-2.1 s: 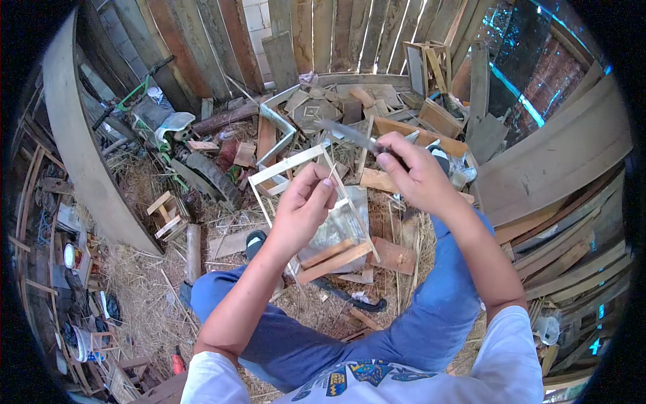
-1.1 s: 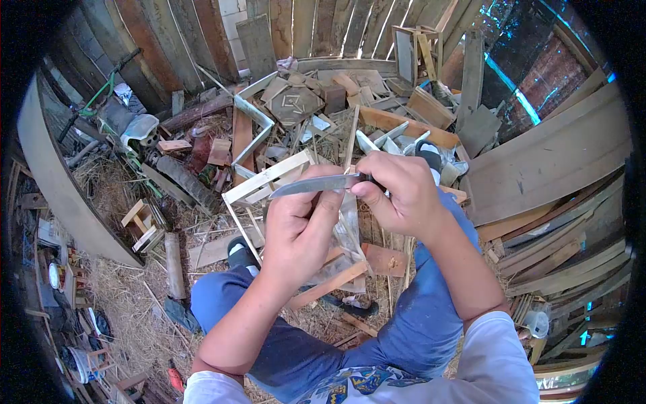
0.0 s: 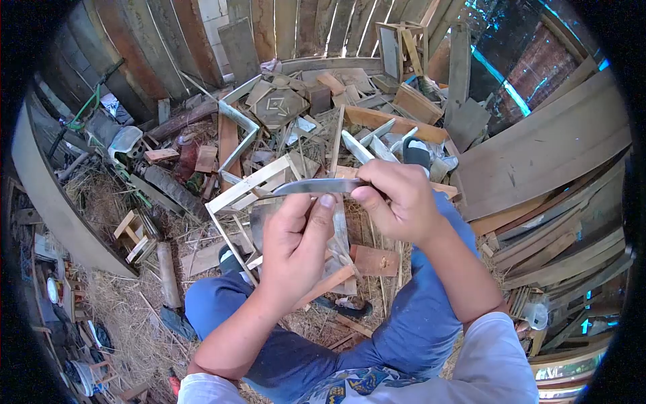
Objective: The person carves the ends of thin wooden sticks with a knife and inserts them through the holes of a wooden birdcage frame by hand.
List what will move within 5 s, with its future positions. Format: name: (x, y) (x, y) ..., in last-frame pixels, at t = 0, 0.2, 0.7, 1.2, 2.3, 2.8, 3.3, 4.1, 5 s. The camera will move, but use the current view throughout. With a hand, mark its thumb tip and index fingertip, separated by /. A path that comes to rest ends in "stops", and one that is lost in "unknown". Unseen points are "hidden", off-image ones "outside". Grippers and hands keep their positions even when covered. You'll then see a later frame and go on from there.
knife with dark handle: (335, 185) (330, 197) (362, 146) (331, 199) (336, 198) (358, 165) (333, 199) (337, 196) (331, 201)
thin wooden stick: (337, 186) (341, 187) (348, 199) (342, 189) (340, 190) (337, 193) (336, 190) hidden hidden
left hand: (330, 200)/(339, 200) (335, 202)/(344, 197) (339, 209)/(347, 209) (337, 205)/(347, 203) (336, 206)/(346, 209) (332, 200)/(336, 204) (331, 210)/(327, 209) (331, 214)/(323, 213) (331, 212)/(325, 215)
right hand: (350, 192)/(362, 186) (347, 202)/(363, 192) (365, 166)/(381, 166) (349, 207)/(365, 197) (353, 207)/(369, 201) (372, 177)/(381, 179) (350, 208)/(369, 202) (354, 204)/(370, 203) (347, 210)/(365, 205)

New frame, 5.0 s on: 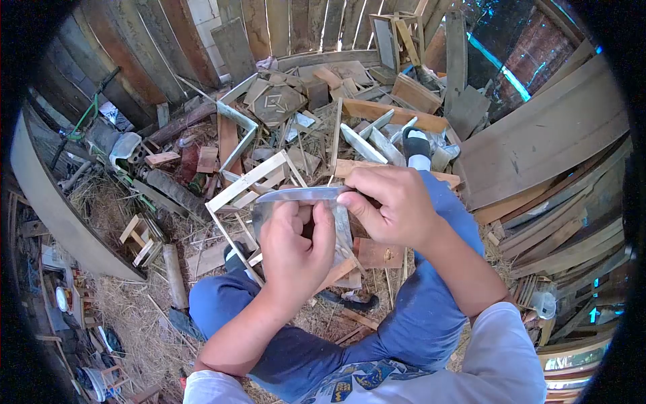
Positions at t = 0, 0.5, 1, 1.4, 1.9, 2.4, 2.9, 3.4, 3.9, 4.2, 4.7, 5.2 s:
knife with dark handle: (322, 193) (345, 162) (324, 196) (325, 188) (323, 199) (324, 192) (351, 149) (321, 191) (340, 165) (319, 194) (323, 197) (337, 167)
left hand: (324, 205)/(317, 208) (327, 203)/(319, 203) (324, 204)/(320, 202) (327, 202)/(327, 200) (328, 202)/(328, 201) (328, 205)/(327, 202) (328, 203)/(324, 204) (325, 198)/(327, 197) (325, 197)/(325, 200) stops
right hand: (338, 202)/(357, 196) (353, 176)/(370, 178) (340, 202)/(358, 197) (343, 200)/(360, 195) (341, 205)/(359, 199) (343, 200)/(360, 195) (360, 165)/(373, 168) (337, 199)/(359, 196) (349, 174)/(366, 177) (340, 196)/(355, 193) (343, 200)/(361, 194) (347, 184)/(362, 182)

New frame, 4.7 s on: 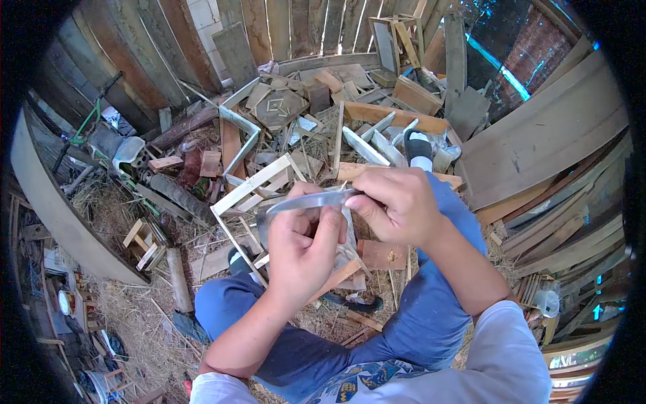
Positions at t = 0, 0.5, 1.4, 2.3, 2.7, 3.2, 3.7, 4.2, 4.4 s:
knife with dark handle: (329, 198) (342, 169) (345, 172) (356, 171) (342, 167) (332, 180) (340, 172) (334, 182) (341, 174)
left hand: (336, 204)/(334, 201) (334, 198)/(330, 202) (334, 197)/(329, 201) (335, 191)/(335, 195) (334, 193)/(332, 195) stops
right hand: (348, 200)/(366, 195) (352, 185)/(367, 183) (360, 180)/(369, 183) (361, 186)/(365, 177) (359, 180)/(359, 177) (356, 188)/(357, 185) (354, 186)/(356, 185) (352, 191)/(355, 191) (355, 188)/(358, 186)

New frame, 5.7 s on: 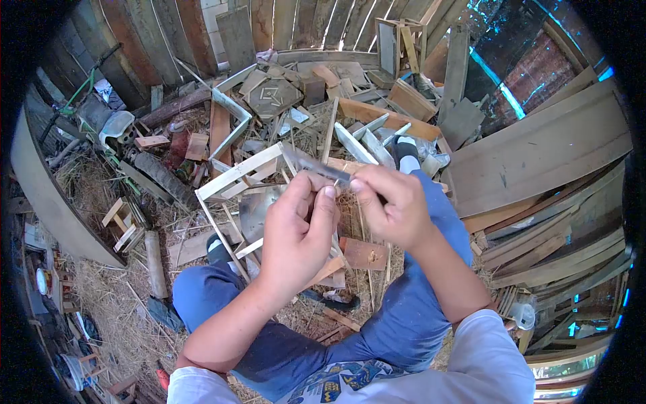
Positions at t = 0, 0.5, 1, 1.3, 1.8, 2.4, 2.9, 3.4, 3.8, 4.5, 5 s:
right hand: (355, 183)/(359, 185) (348, 195)/(352, 195) (354, 188)/(356, 187) (352, 187)/(357, 187) (351, 193)/(356, 193) (354, 190)/(358, 190) (350, 199)/(354, 199) (355, 192)/(358, 190) (354, 195)/(358, 193) (353, 192)/(357, 190) (350, 195)/(352, 192)

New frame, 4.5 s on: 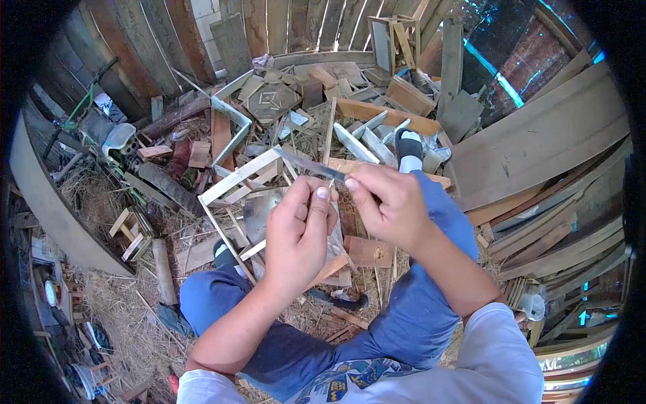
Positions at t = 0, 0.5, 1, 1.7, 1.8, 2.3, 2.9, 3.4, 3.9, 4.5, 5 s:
knife with dark handle: (331, 173) (325, 178) (334, 165) (333, 165) (339, 158) (330, 167) (328, 167) (331, 166) (335, 160) (323, 181) (319, 183)
right hand: (348, 189)/(351, 187) (345, 191)/(347, 188) (351, 180)/(354, 179) (354, 176)/(359, 178) (353, 178)/(357, 180) (349, 178)/(353, 180) (342, 184)/(345, 183) (346, 180)/(350, 182) (352, 173)/(354, 175) (341, 193)/(344, 193) (344, 192)/(347, 188)

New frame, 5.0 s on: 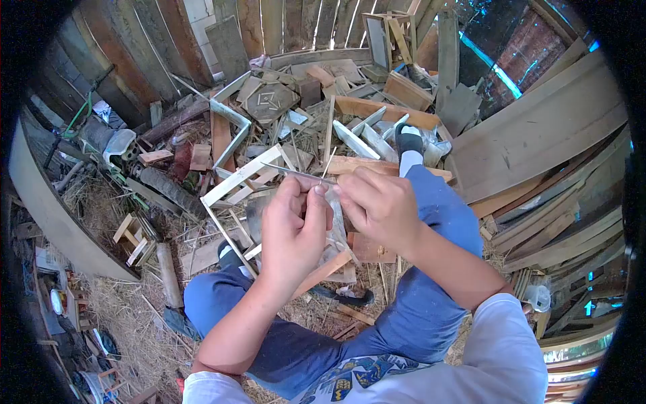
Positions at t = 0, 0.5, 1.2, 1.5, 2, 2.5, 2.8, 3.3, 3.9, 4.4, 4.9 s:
knife with dark handle: (319, 179) (314, 181) (323, 168) (359, 122) (362, 133) (357, 136) (348, 150) (332, 175) (330, 177) stops
thin wooden stick: (326, 170) (316, 173) (313, 174) (318, 169) (330, 169) (337, 174) (337, 170) (340, 166) (339, 166) stops
left hand: (321, 186)/(325, 190) (315, 185)/(315, 190) (312, 186)/(311, 194) (312, 183)/(313, 185) (317, 184)/(318, 187) (331, 187)/(329, 190) (330, 184)/(329, 186) (332, 181)/(335, 177) (333, 183)/(337, 181) stops
right hand: (345, 186)/(347, 182) (340, 192)/(340, 185) (341, 182)/(343, 176) (370, 139)/(369, 140) (347, 160)/(345, 157) (344, 165)/(339, 166) (357, 160)/(349, 162) (343, 182)/(349, 176) stops

